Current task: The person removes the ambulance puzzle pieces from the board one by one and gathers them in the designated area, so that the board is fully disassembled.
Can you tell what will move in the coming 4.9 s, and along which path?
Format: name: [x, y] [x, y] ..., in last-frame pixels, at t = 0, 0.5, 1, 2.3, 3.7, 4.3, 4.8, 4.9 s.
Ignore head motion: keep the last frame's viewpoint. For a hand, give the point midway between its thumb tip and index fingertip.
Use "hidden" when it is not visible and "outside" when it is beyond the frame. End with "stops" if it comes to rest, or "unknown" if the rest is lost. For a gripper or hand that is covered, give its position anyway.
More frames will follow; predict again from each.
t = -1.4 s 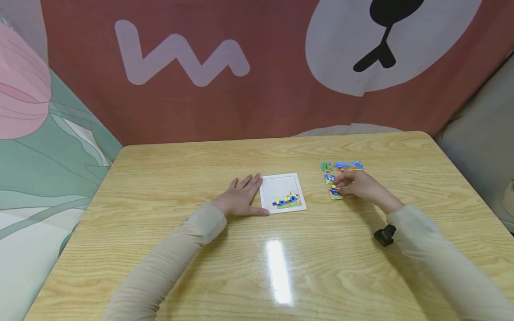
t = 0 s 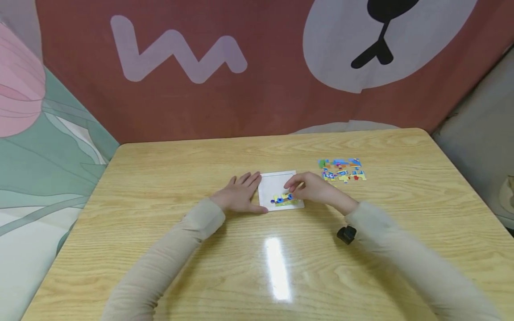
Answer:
yellow puzzle piece with blue wheel and dark tab: [279, 201] [279, 201] [280, 200] [280, 200] [315, 179] [334, 175] [342, 177] [343, 178]
right hand: [291, 193] [284, 200] [284, 200] [282, 199] [320, 177] [341, 173] [351, 175] [352, 176]

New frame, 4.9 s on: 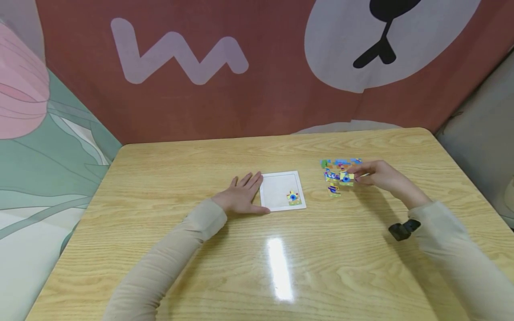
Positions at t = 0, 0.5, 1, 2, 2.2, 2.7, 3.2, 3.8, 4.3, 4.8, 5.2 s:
yellow puzzle piece with blue wheel and dark tab: [345, 178] [348, 184] [349, 188] stops
right hand: [355, 176] [356, 180] [357, 183] [359, 183] [358, 181] [332, 185] [304, 193] [297, 196] [295, 198] stops

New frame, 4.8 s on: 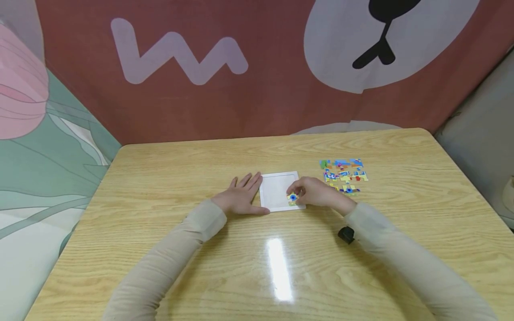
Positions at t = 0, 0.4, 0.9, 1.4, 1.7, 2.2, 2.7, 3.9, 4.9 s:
yellow corner puzzle piece with blue wheel: [293, 199] [293, 199] [294, 199] [293, 196] [296, 191] [305, 186] [325, 176] [360, 176] [366, 183]
right hand: [294, 201] [295, 202] [294, 197] [296, 190] [301, 188] [311, 184] [331, 174] [367, 172] [373, 181]

